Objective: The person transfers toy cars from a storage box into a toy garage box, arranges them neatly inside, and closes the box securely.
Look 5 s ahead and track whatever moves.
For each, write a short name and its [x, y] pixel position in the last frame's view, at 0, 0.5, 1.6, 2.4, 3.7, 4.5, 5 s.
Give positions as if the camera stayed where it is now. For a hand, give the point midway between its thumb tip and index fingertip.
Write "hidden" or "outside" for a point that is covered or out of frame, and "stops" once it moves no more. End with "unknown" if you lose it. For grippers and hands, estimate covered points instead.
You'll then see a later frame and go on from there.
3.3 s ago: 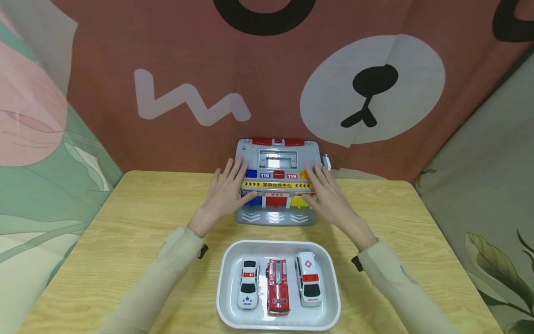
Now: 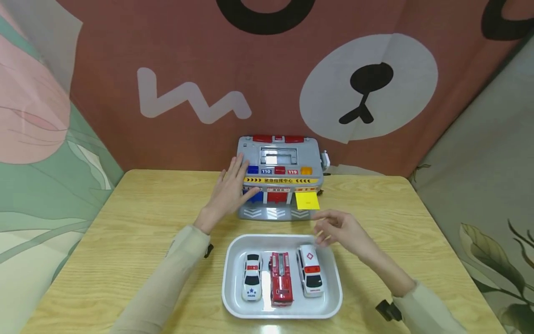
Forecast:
white toy ambulance: [310, 270] [310, 270] [301, 273] [300, 273] [312, 255] [343, 226] [340, 217]
right hand: [317, 223] [319, 263] [306, 276] [305, 274] [319, 256] [351, 231] [348, 220]

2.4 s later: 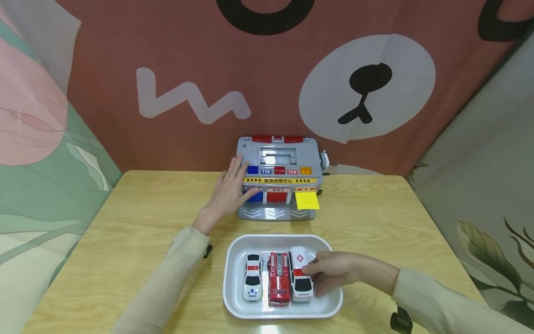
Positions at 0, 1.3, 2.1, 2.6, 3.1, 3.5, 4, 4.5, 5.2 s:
white toy ambulance: [300, 273] [312, 255] [343, 226] [340, 216] [331, 215] [317, 220] [305, 222] [303, 221] [299, 214]
right hand: [305, 274] [319, 256] [351, 230] [348, 220] [337, 220] [324, 223] [313, 222] [312, 219] [310, 215]

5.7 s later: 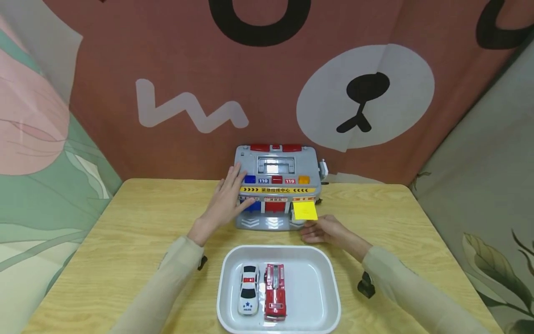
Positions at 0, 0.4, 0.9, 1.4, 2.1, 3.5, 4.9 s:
right hand: [308, 224] [311, 211] [315, 205] [318, 202] [320, 201] [314, 189] [295, 190]

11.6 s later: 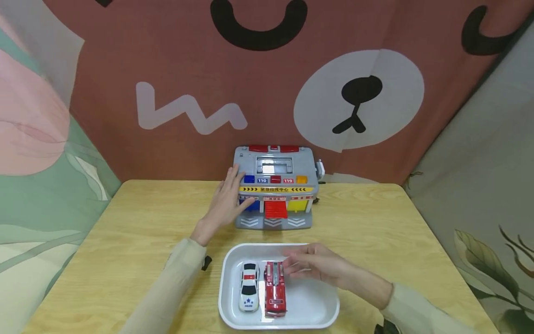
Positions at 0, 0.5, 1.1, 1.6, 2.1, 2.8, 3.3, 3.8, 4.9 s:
red toy fire truck: [275, 288] [275, 288] [275, 289] [275, 295] [282, 286] [282, 277] [289, 261] [312, 250] [318, 225]
right hand: [288, 254] [286, 290] [283, 295] [283, 298] [289, 289] [290, 275] [297, 259] [319, 249] [323, 228]

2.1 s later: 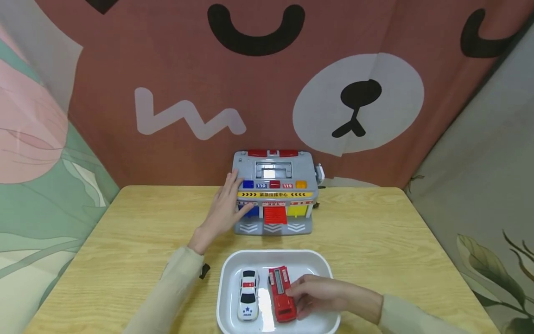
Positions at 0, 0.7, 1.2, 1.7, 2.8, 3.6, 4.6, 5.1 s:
red toy fire truck: [282, 293] [282, 285] [289, 268] [312, 256] [319, 230] [285, 234] [276, 233] [275, 230]
right hand: [289, 296] [290, 282] [297, 266] [320, 255] [323, 233] [291, 234] [281, 227] [282, 231]

